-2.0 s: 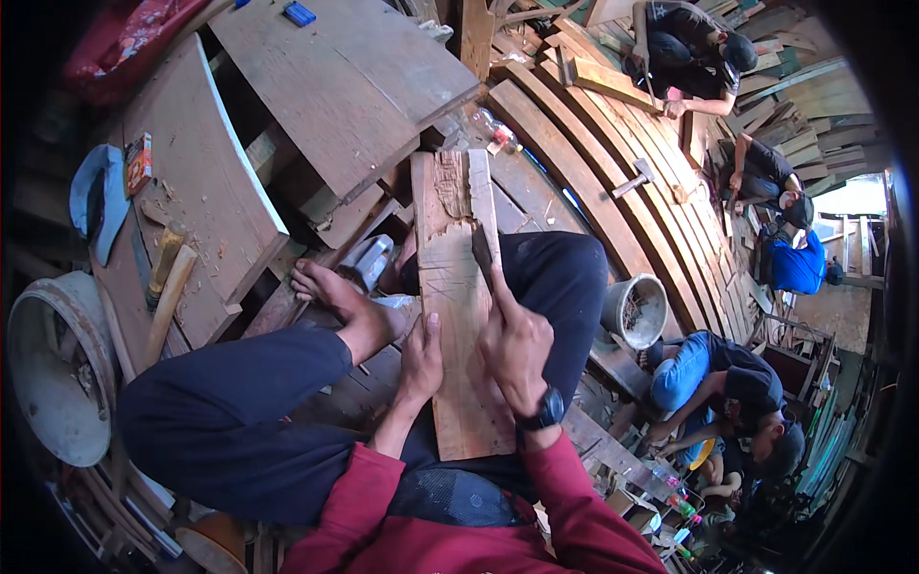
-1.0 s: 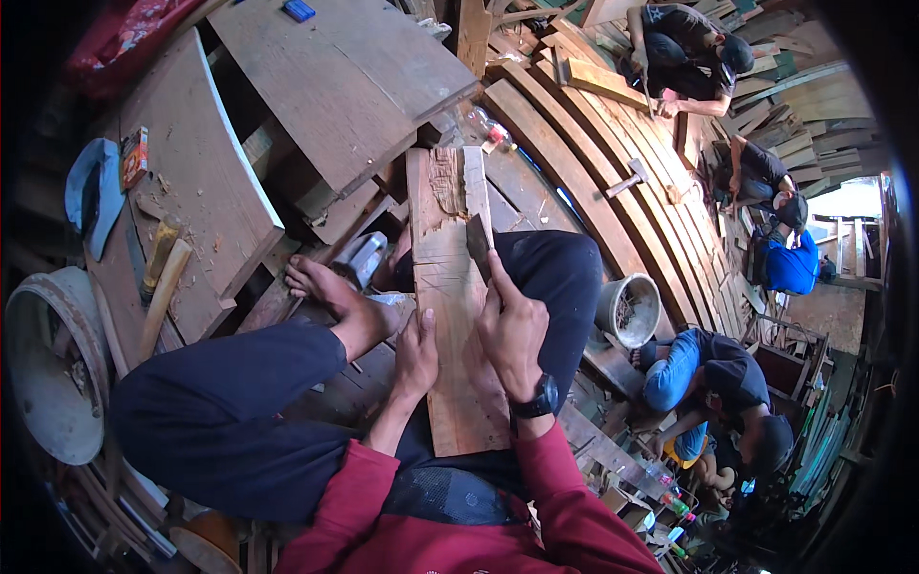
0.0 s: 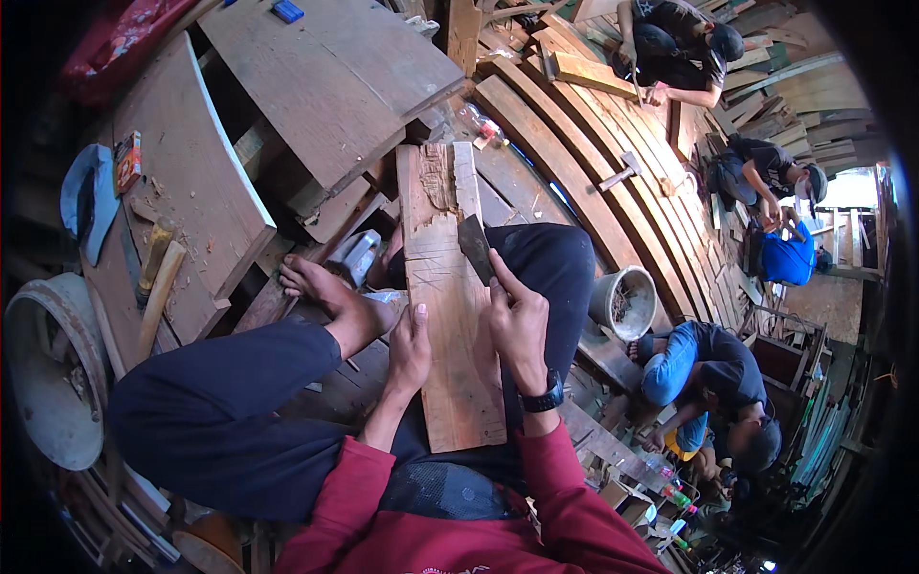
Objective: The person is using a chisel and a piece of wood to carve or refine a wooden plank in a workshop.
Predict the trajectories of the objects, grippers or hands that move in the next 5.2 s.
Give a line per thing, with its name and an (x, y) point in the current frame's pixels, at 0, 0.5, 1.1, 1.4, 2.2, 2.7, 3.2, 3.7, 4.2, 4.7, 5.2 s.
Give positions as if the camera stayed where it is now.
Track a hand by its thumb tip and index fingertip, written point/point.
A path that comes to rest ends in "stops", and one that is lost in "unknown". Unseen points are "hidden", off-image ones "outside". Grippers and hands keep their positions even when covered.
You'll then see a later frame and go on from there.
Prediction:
wooden plank with rough damaged end: (451, 294) (449, 295) (447, 296) (447, 296) (452, 303) (454, 299) (456, 297) (458, 295) (511, 291) (310, 349) hidden
dark flat-bladed chisel: (481, 254) (477, 258) (477, 264) (478, 263) (485, 257) (481, 253) (489, 264) (522, 276) (641, 272) (640, 252) (606, 233)
left hand: (418, 304)/(429, 303) (417, 305)/(425, 298) (419, 305)/(428, 301) (417, 305)/(426, 301) (416, 301)/(427, 294) (421, 305)/(433, 303) (423, 304)/(434, 304) (429, 299)/(433, 307) (473, 277)/(465, 284) (201, 305)/(149, 273) unknown
right hand: (496, 285)/(495, 253) (494, 292)/(490, 259) (489, 301)/(488, 263) (496, 295)/(494, 261) (508, 272)/(501, 250) (508, 272)/(500, 249) (510, 284)/(502, 258) (542, 300)/(546, 282) (643, 296)/(636, 289) (650, 276)/(644, 265) (617, 253)/(615, 240)

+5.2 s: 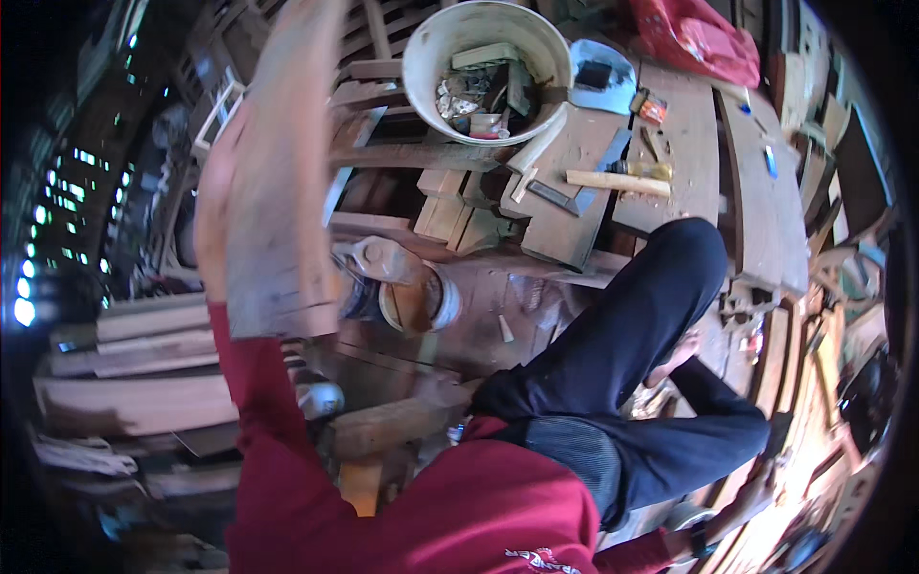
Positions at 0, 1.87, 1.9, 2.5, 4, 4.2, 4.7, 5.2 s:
wooden plank with rough damaged end: (281, 172) (369, 234) (367, 234) (370, 237) (255, 184) (237, 107) (608, 52) (690, 404)
dark flat-bladed chisel: (775, 442) (754, 424) (754, 423) (753, 427) (739, 405) (746, 415) (753, 471) (741, 472)
left hand: (236, 111)/(279, 103) (371, 209)/(365, 203) (371, 208)/(365, 202) (374, 201)/(372, 202) (315, 207)/(331, 193) (362, 178)/(380, 167) (614, 123)/(622, 127) (683, 376)/(686, 365)
right hand: (772, 455)/(771, 454) (752, 442)/(756, 436) (752, 440)/(756, 435) (750, 441)/(752, 436) (734, 428)/(739, 422) (736, 442)/(742, 434) (737, 492)/(744, 485) (725, 494)/(733, 487)

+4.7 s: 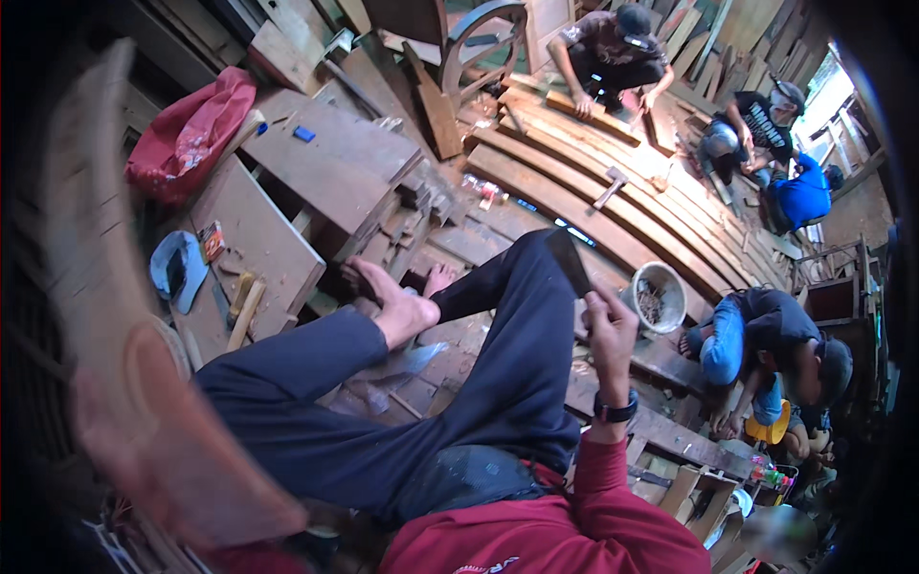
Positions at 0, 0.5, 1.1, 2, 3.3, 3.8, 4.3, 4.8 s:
wooden plank with rough damaged end: (122, 330) (456, 343) (464, 325) (458, 314) (450, 324) (469, 318) (462, 314) (461, 311)
dark flat-bladed chisel: (573, 268) (568, 283) (480, 277) (465, 265) hidden (512, 254) (463, 274) (467, 271)
left hand: (170, 354)/(180, 337) (418, 350)/(416, 335) (434, 324)/(433, 315) (439, 324)/(437, 316) (415, 327)/(430, 327) (441, 332)/(458, 329) (439, 328)/(452, 328) (437, 327)/(448, 324)
right hand: (588, 294)/(587, 280) (583, 310)/(583, 295) (496, 293)/(487, 271) (483, 281)/(477, 262) (692, 441)/(689, 447) (535, 290)/(532, 257) (486, 308)/(476, 277) (487, 291)/(480, 271)

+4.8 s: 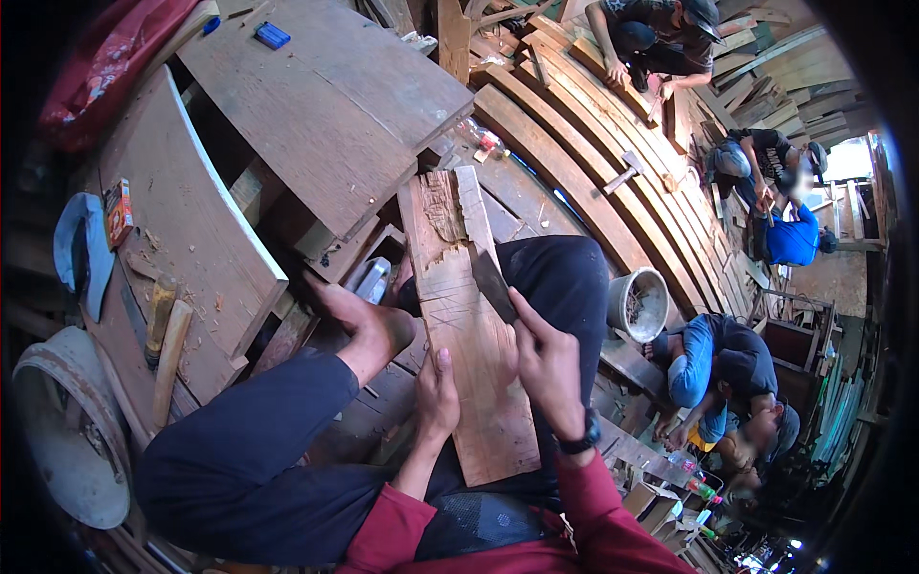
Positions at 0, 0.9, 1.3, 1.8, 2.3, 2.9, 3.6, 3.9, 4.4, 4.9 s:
dark flat-bladed chisel: (497, 290) (492, 285) (492, 287) (495, 284) (497, 287) (496, 288) (503, 282) (502, 281) (491, 257) (472, 244)
left hand: (439, 350)/(446, 334) (433, 347)/(438, 343) (434, 347)/(439, 343) (434, 345)/(438, 341) (435, 344)/(440, 341) (433, 344)/(436, 339) (436, 344)/(440, 343) (438, 345)/(443, 344) (452, 347)/(455, 343) (462, 349)/(459, 345)
right hand: (522, 325)/(515, 293) (518, 312)/(510, 283) (522, 320)/(512, 291) (523, 324)/(515, 294) (523, 315)/(512, 285) (525, 311)/(517, 284) (526, 305)/(516, 280) (529, 300)/(521, 276) (525, 280)/(515, 261) (510, 248)/(506, 240)

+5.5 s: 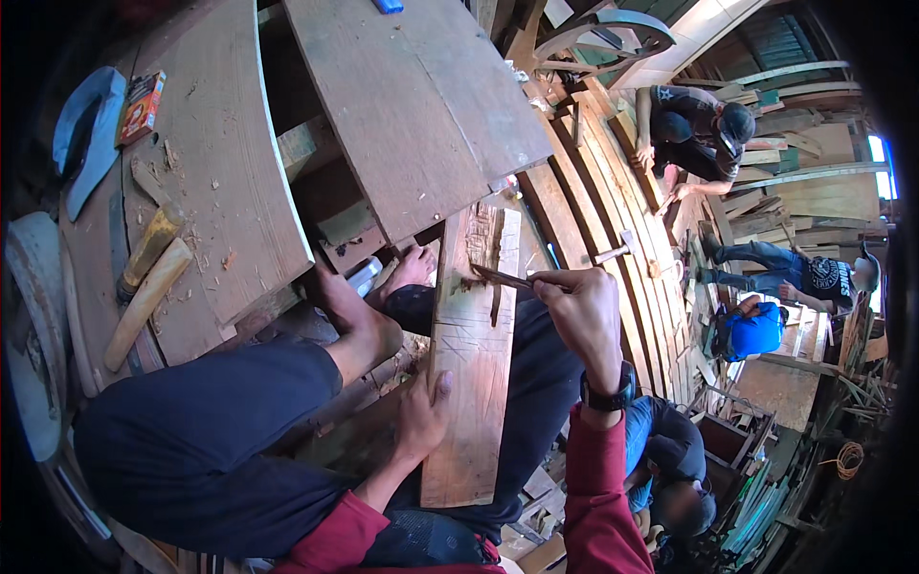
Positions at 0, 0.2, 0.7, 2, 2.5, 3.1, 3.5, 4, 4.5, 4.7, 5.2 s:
dark flat-bladed chisel: (510, 280) (522, 280) (519, 284) (528, 284) (527, 284) (528, 284) (520, 287) (529, 291) (508, 325) (508, 332) (498, 333)
left hand: (449, 375)/(438, 368) (447, 374)/(437, 366) (443, 370)/(438, 368) (444, 372)/(438, 369) (443, 371)/(439, 370) (446, 371)/(439, 370) (443, 373)/(438, 370) (439, 372)/(435, 370) (431, 370)/(429, 365) stops
right hand: (545, 284)/(541, 277) (557, 286)/(550, 276) (552, 295)/(541, 289) (567, 291)/(554, 290) (561, 291)/(548, 290) (569, 285)/(554, 287) (563, 286)/(550, 289) (570, 295)/(556, 294) (533, 346)/(529, 323) (522, 364)/(521, 330) (507, 372)/(506, 335)

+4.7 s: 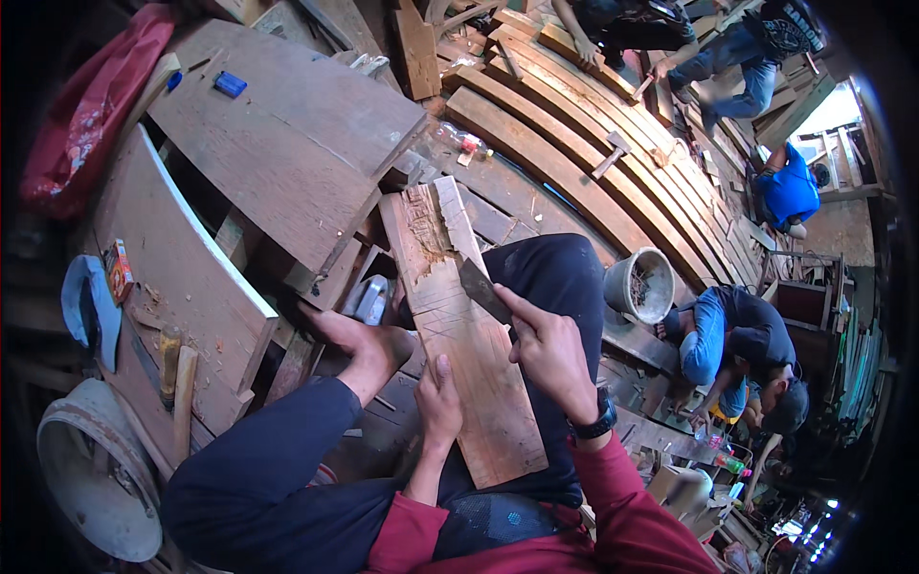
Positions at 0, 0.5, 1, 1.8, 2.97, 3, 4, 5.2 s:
right hand: (516, 320)/(501, 286) (508, 333)/(491, 297) (501, 315)/(502, 281) (502, 303)/(508, 318) (508, 307)/(514, 321) (508, 304)/(513, 318) (508, 307)/(514, 324) (506, 301)/(518, 281)

